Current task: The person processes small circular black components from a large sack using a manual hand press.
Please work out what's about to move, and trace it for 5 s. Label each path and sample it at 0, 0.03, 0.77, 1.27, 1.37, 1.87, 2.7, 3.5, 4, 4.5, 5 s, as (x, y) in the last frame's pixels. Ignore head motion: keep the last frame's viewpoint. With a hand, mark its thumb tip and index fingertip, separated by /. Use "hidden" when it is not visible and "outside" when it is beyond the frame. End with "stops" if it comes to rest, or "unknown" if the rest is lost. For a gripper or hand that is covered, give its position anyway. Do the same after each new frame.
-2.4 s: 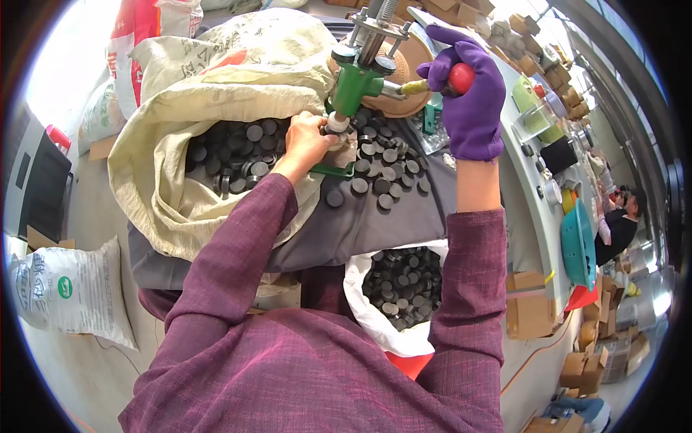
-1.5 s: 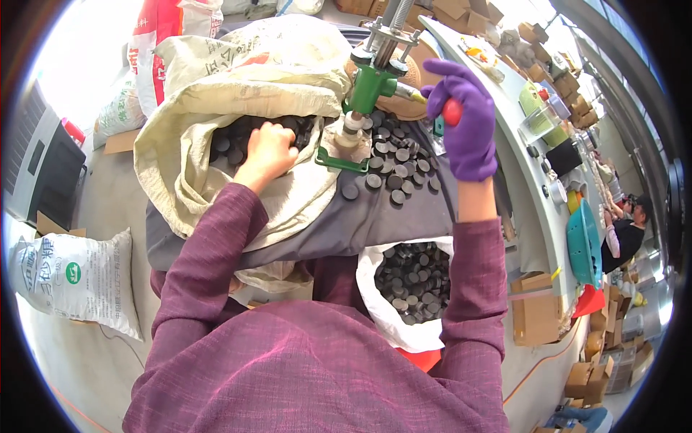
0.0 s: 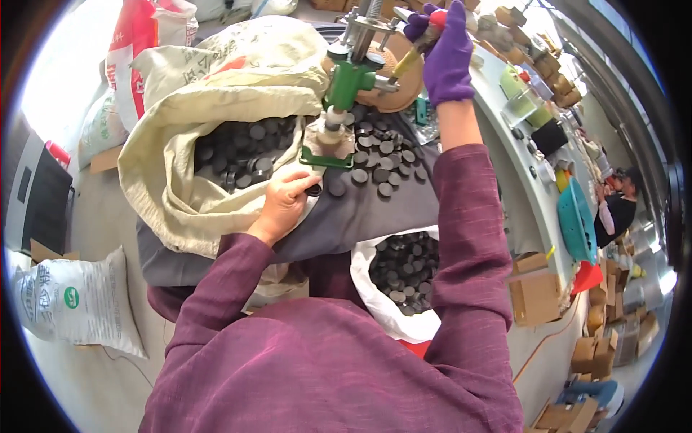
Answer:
round black cap: (313, 189) (311, 188) (306, 171) (289, 174) (306, 173) (301, 174) (307, 203) (324, 221) (324, 219) (313, 163) (320, 129)
left hand: (302, 193)/(316, 180) (301, 192)/(316, 179) (299, 177)/(309, 173) (288, 173)/(296, 178) (297, 172)/(303, 177) (294, 173)/(302, 166) (308, 215)/(304, 195) (319, 234)/(323, 209) (318, 234)/(326, 205) (315, 176)/(306, 129) (323, 137)/(308, 95)
right hand: (462, 4)/(435, 14) (459, 3)/(432, 13) (471, 108)/(469, 98) (534, 162)/(537, 163) (534, 168)/(534, 170) (531, 162)/(535, 162) (366, 183)/(369, 170) (360, 187)/(363, 175) stops

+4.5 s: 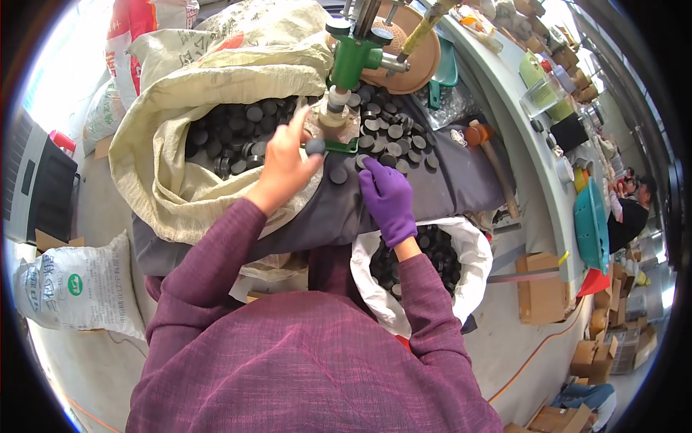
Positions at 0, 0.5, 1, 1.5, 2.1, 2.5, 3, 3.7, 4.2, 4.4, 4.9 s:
press lever with red ball knob: (423, 27) (423, 27) (423, 27) (430, 40) (400, 101) (409, 67) (400, 98) (416, 60) (415, 61) (417, 62) (403, 97)
round black cap: (315, 146) (324, 109) (330, 106) (331, 108) (327, 110) hidden hidden hidden hidden hidden hidden
round black cap: hidden hidden hidden hidden hidden hidden hidden (316, 105) (327, 107) (335, 109) hidden
left hand: (316, 159)/(307, 109) (327, 118)/(311, 73) (337, 116)/(315, 74) (344, 119)/(324, 72) (332, 118)/(314, 76) (264, 114)/(267, 99) (273, 129)/(276, 122) (325, 114)/(315, 101) (332, 117)/(322, 103) (342, 117)/(334, 104) (306, 109)/(308, 95)
right hand: (365, 174)/(368, 162) (365, 174)/(367, 162) (498, 19)/(490, 9) outside (392, 144)/(385, 122) (453, 47)/(430, 23) (396, 136)/(389, 116) (457, 18)/(426, 5) (454, 24)/(426, 8) (456, 28)/(431, 13) (397, 139)/(386, 118)

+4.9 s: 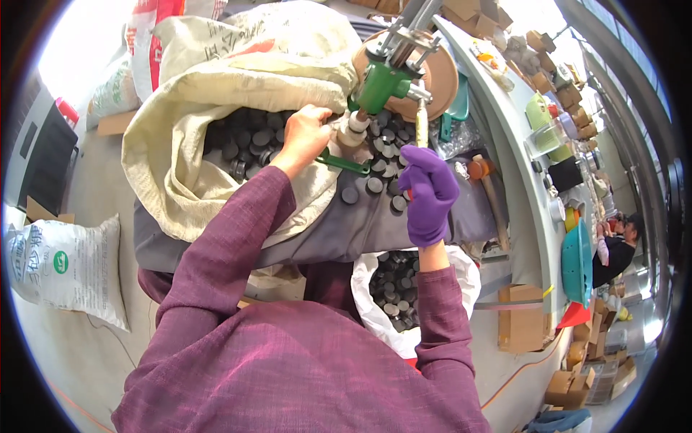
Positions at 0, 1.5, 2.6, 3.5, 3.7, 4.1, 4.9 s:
press lever with red ball knob: (422, 130) (429, 119) (435, 106) (440, 100) (446, 102) (448, 100) (455, 97)
left hand: (325, 125)/(329, 111) (283, 166)/(275, 160) (357, 141)/(349, 120) (280, 159)/(279, 157) (279, 152)/(276, 149) (282, 158)/(281, 150) (326, 138)/(324, 123)
right hand: (415, 172)/(409, 151) (430, 151)/(420, 129) (471, 105)/(442, 91) (475, 70)/(446, 55) (480, 68)/(450, 52) (485, 62)/(452, 46) (492, 61)/(461, 46)

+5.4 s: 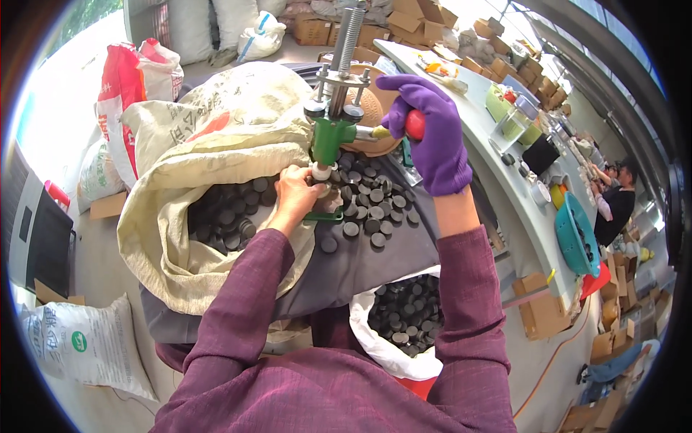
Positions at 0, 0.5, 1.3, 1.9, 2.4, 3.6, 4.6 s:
press lever with red ball knob: (384, 132) (371, 165) (377, 137) (381, 136) (375, 136) (373, 146) (374, 139)
left hand: (324, 188)/(316, 177) (296, 186)/(294, 171) (263, 226)/(266, 222) (266, 229)/(264, 210) (310, 195)/(303, 177) (244, 245)/(240, 240) (311, 180)/(309, 170)
right hand: (413, 91)/(381, 85) (364, 216)/(351, 201) (407, 95)/(376, 89) (413, 90)/(378, 85) (408, 97)/(374, 93) (397, 131)/(370, 121) (408, 106)/(374, 98)

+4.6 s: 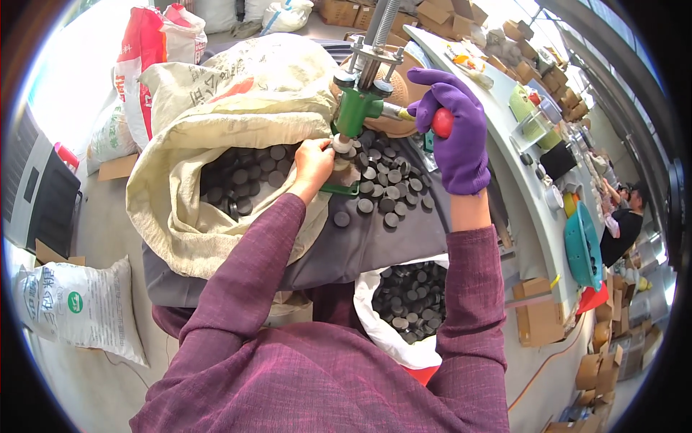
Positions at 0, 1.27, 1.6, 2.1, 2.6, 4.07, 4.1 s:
round black cap: hidden hidden (279, 173) (308, 163) (336, 153) hidden hidden
left hand: (334, 153)/(332, 143) (272, 177)/(274, 173) (279, 175)/(281, 165) (329, 147)/(331, 143) (341, 162)/(335, 129) (280, 182)/(278, 173) (280, 183)/(277, 174)
right hand: (445, 87)/(412, 76) (431, 107)/(402, 96) (447, 57)/(413, 51) (448, 59)/(415, 52) (451, 81)/(416, 74) (452, 60)/(417, 52) (452, 60)/(417, 52)

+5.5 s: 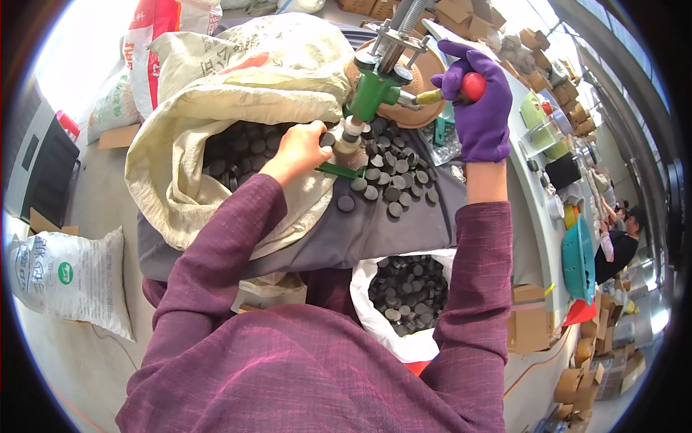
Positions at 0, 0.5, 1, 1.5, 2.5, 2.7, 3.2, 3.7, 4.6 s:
press lever with red ball knob: (431, 96) (429, 102) (408, 131) (421, 106) (428, 103) (425, 106) (415, 126) (420, 109) (405, 126)
round black cap: (327, 140) (347, 134) hidden hidden hidden hidden hidden hidden hidden
left hand: (327, 149)/(324, 133) (356, 146)/(347, 132) (348, 139)/(339, 120) (286, 148)/(285, 140) (354, 145)/(347, 132) (353, 144)/(346, 129) (283, 134)/(286, 128) (334, 149)/(338, 140) (329, 157)/(331, 132)
right hand: (479, 56)/(443, 45) (478, 70)/(440, 58) (402, 172)/(386, 162) (459, 83)/(430, 70) (473, 76)/(439, 64) (465, 97)/(433, 82) (411, 167)/(394, 149) (447, 115)/(421, 102) (422, 165)/(410, 152)

